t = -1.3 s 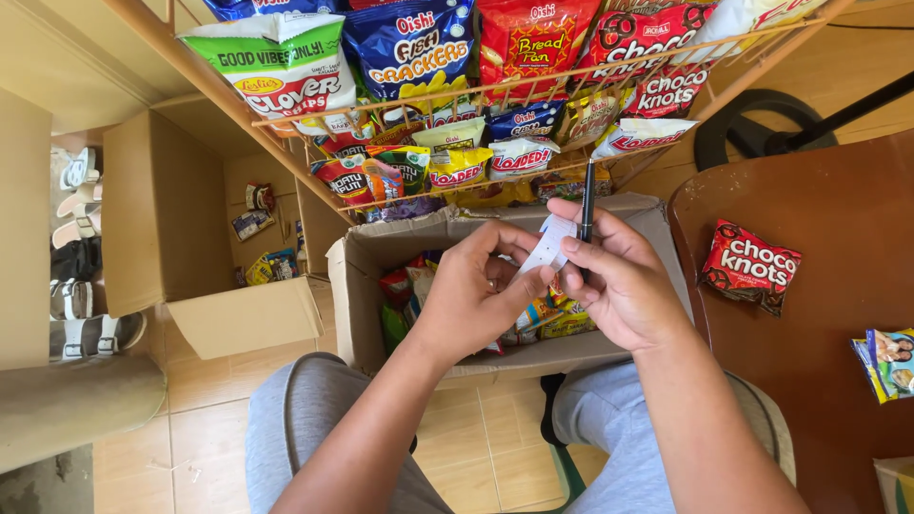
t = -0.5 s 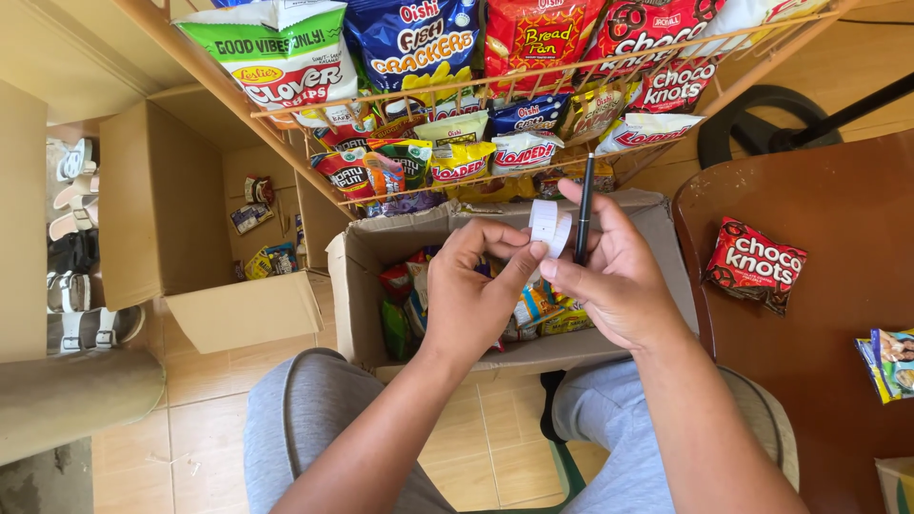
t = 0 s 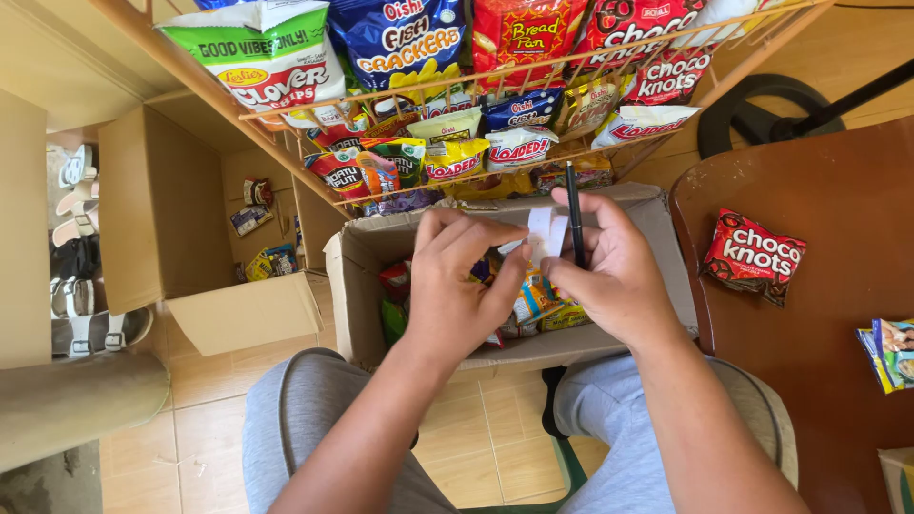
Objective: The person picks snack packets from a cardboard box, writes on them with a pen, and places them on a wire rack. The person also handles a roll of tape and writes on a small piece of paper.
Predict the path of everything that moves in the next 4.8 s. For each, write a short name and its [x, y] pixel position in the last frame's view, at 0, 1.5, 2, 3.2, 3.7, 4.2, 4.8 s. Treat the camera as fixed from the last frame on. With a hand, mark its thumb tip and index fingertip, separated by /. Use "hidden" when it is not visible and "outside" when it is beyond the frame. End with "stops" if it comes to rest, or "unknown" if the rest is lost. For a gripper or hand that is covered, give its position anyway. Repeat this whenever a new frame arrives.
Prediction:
black pen: [576, 214] [541, 242] [542, 242] [549, 239] [559, 222] [564, 221] [579, 212]
left hand: [523, 250]/[520, 235] [522, 268]/[522, 264] [522, 271]/[521, 266] [523, 271]/[525, 261] [521, 260]/[523, 252] [525, 260]/[525, 252] [514, 243]/[510, 234]
right hand: [545, 265]/[556, 195] [531, 280]/[536, 207] [531, 280]/[535, 206] [535, 280]/[542, 207] [537, 273]/[543, 205] [539, 269]/[538, 224] [545, 264]/[556, 219]

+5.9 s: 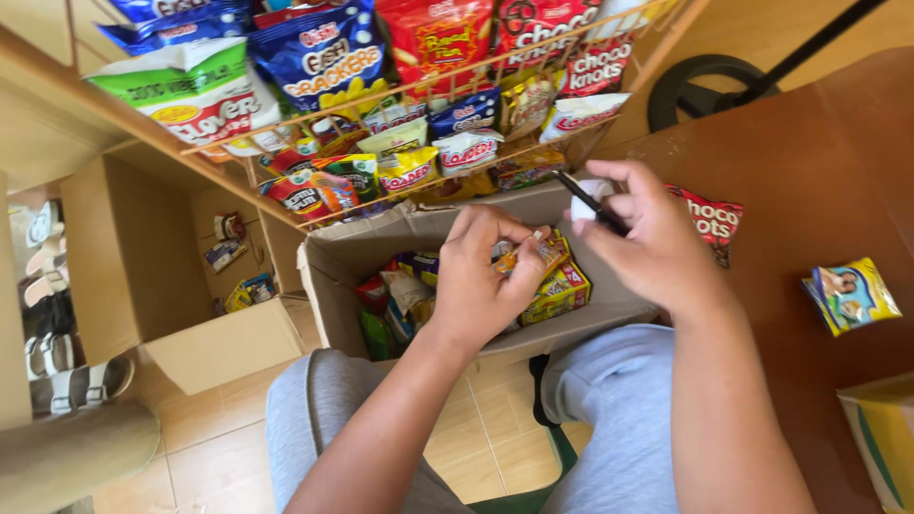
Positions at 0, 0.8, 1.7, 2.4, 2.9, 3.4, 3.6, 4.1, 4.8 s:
white label tape roll: [590, 203] [746, 299] hidden [752, 305] stops
black pen: [591, 203] [768, 264] [815, 228] [824, 227] [822, 226] [682, 234] [573, 235] [450, 260] [466, 259]
red Choco Knots packet: [708, 224] [708, 224] [708, 224] [707, 236] [670, 237] [569, 254] [499, 274] [418, 276] [427, 273]
small white paper label: hidden hidden [737, 231] [775, 235] [769, 229] [622, 249] [541, 267] [428, 291] [435, 287]
left hand: [532, 246]/[523, 240] [724, 259]/[726, 254] [744, 247]/[735, 254] [686, 228]/[644, 213] [658, 234]/[645, 233] [547, 259]/[563, 230] [470, 277]/[487, 244] [402, 271]/[406, 255] [394, 254]/[405, 263]
right hand: [581, 225]/[592, 168] [733, 306]/[758, 285] [750, 238]/[748, 245] [790, 241]/[786, 239] [785, 231]/[776, 237] [649, 248]/[645, 253] [558, 260]/[555, 271] [443, 282]/[443, 286] [447, 280]/[453, 283]

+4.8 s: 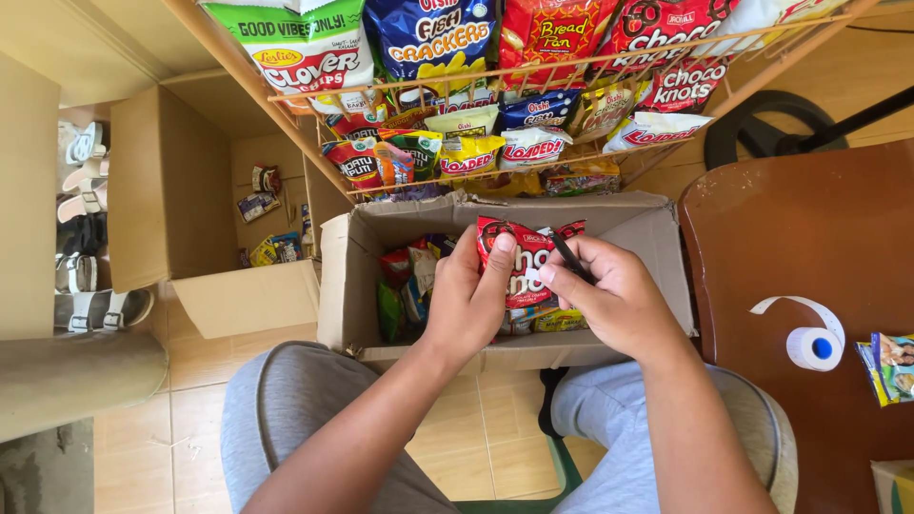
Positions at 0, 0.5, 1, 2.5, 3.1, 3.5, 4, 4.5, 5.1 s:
black pen: [568, 256] [577, 257] [596, 261] [603, 240] [638, 222] [660, 212] [640, 216] [768, 333] [699, 386]
red Choco Knots packet: [526, 263] [534, 261] [539, 258] [546, 262] [552, 265] [572, 254] [559, 278] [563, 281] [583, 300]
small white paper label: [536, 278] hidden hidden hidden [554, 279] [571, 268] [560, 286] [563, 294] [578, 320]
left hand: [509, 238]/[509, 249] [538, 261]/[521, 254] [533, 266]/[523, 246] [521, 237]/[523, 251] [513, 233]/[531, 239] [570, 293]/[551, 244] [556, 295]/[550, 251] [551, 246]/[574, 257] [583, 270]/[583, 290]
right hand: [545, 274]/[548, 277] [553, 271]/[555, 275] [556, 266]/[577, 272] [550, 273]/[588, 258] [588, 238]/[615, 237] [602, 225]/[615, 226] [596, 225]/[600, 232] [804, 316]/[691, 299] [601, 318]/[640, 331]

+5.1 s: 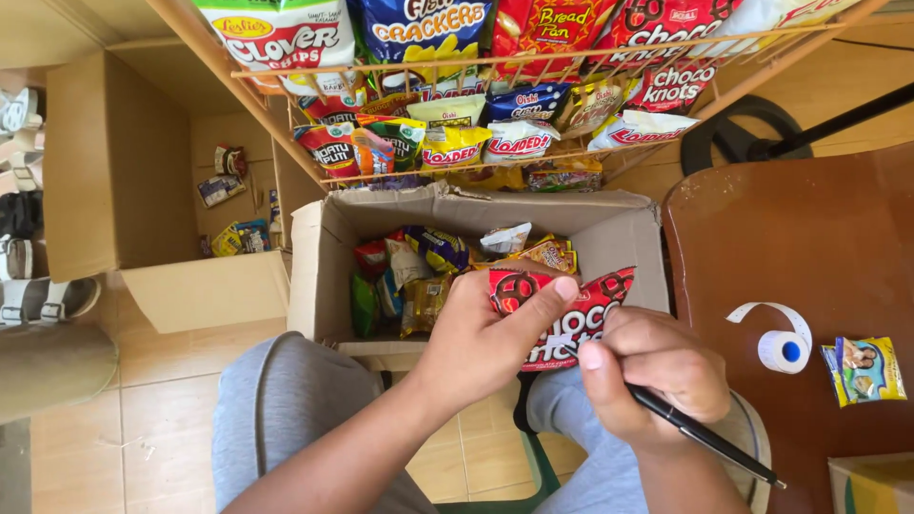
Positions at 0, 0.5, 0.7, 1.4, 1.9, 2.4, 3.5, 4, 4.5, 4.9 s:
black pen: [693, 430] [676, 407] [669, 398] [669, 398] [669, 398] [678, 393] [680, 293] [656, 278] [689, 277] [692, 286]
red Choco Knots packet: [564, 317] [553, 314] [552, 313] [552, 312] [555, 312] [556, 312] [539, 306] [565, 289] [582, 280] [598, 271]
small white paper label: [560, 343] [551, 341] [548, 343] [550, 342] [551, 343] [553, 343] [542, 322] [564, 308] [569, 295] [583, 288]
left hand: [568, 287]/[565, 308] [560, 282]/[551, 303] [560, 286]/[556, 297] [562, 288]/[556, 296] [563, 288]/[558, 291] [564, 290]/[559, 295] [545, 279]/[544, 277] [585, 329]/[536, 262] [570, 327]/[548, 266] [573, 327]/[550, 257]
right hand: [586, 343]/[629, 362] [576, 337]/[612, 354] [573, 335]/[613, 353] [568, 333]/[610, 353] [565, 333]/[606, 354] [577, 329]/[617, 351] [626, 273]/[615, 249] [621, 260]/[603, 266] [653, 268]/[623, 255] [633, 278]/[628, 264]

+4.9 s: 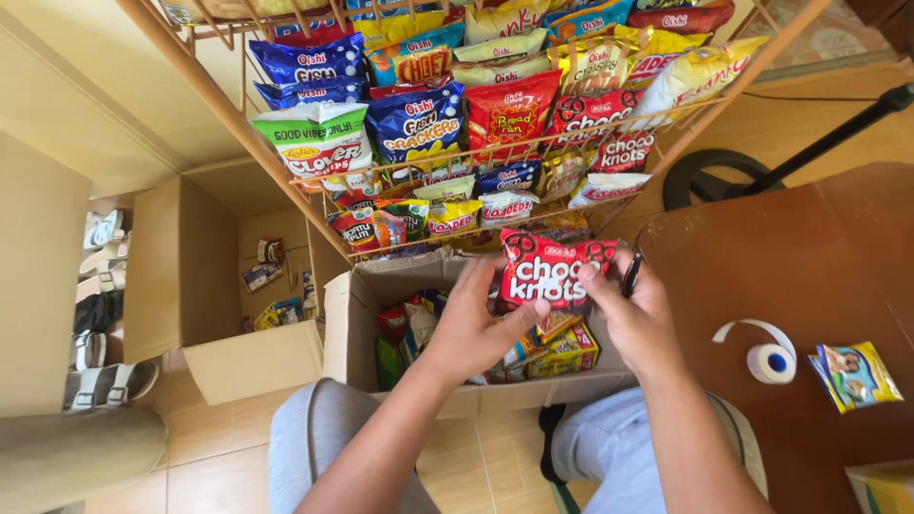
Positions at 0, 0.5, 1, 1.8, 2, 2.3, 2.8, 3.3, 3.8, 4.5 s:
black pen: [630, 276] outside outside [558, 272] [559, 273] [556, 272] [544, 272] [559, 248] hidden hidden
red Choco Knots packet: [557, 271] outside outside hidden hidden hidden hidden hidden hidden hidden
orange and blue Cheez Chips packet: [524, 348] [524, 348] [524, 348] [524, 348] [524, 348] [524, 348] [532, 352] [542, 323] [533, 280] [519, 279]
left hand: [542, 310]/[519, 264] [487, 2]/outside [464, 12]/outside [485, 326]/[483, 321] [500, 342]/[496, 334] [514, 349]/[495, 316] [517, 367]/[501, 345] [530, 351]/[517, 332] [517, 308]/[548, 281] [493, 257]/[501, 250]
right hand: [586, 275]/[583, 267] outside outside [530, 275]/[548, 289] [538, 281]/[540, 280] [538, 275]/[544, 276] [527, 274]/[541, 277] [539, 254]/[545, 270] [570, 239]/[555, 264] [547, 262]/[539, 252]

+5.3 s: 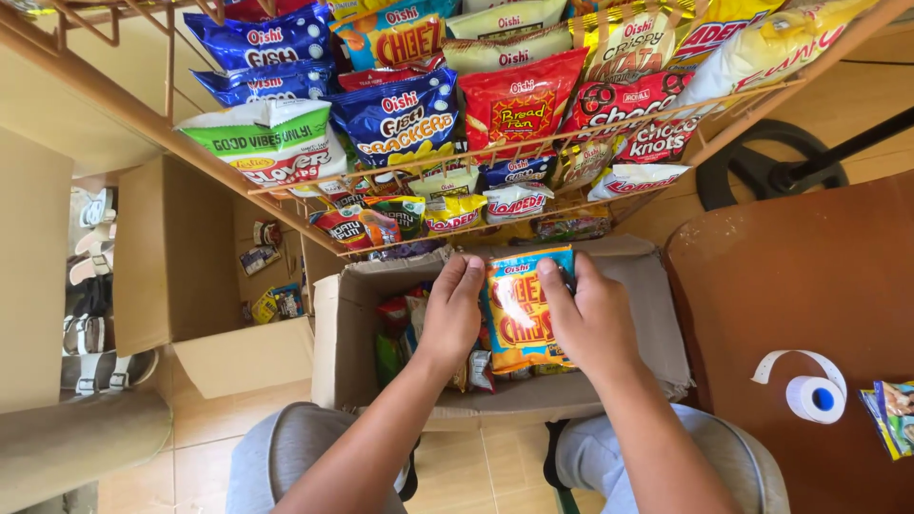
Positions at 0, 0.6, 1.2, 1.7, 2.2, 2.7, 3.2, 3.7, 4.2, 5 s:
black pen: [570, 280] [602, 257] [602, 276] [611, 235] [618, 199] [626, 197] [627, 191] [628, 185] [637, 184] [685, 174]
orange and blue Cheez Chips packet: [528, 308] [548, 294] [550, 288] [633, 179] [582, 179] [594, 188] [614, 179] hidden hidden hidden
left hand: [477, 262]/[488, 276] [485, 258]/[500, 266] [534, 306]/[520, 286] [491, 212]/[507, 173] [546, 201]/[551, 161] [494, 197]/[505, 183] [581, 202]/[598, 174] [573, 195]/[572, 189] [595, 196]/[606, 184] [630, 163]/[615, 158]
right hand: [544, 263]/[553, 270] [570, 247]/[566, 259] [562, 301]/[578, 252] [627, 193]/[675, 164] [583, 199]/[626, 166] [592, 204]/[629, 185] [592, 207]/[631, 179] [611, 201]/[628, 175] [614, 198]/[644, 163] [650, 182]/[677, 156]

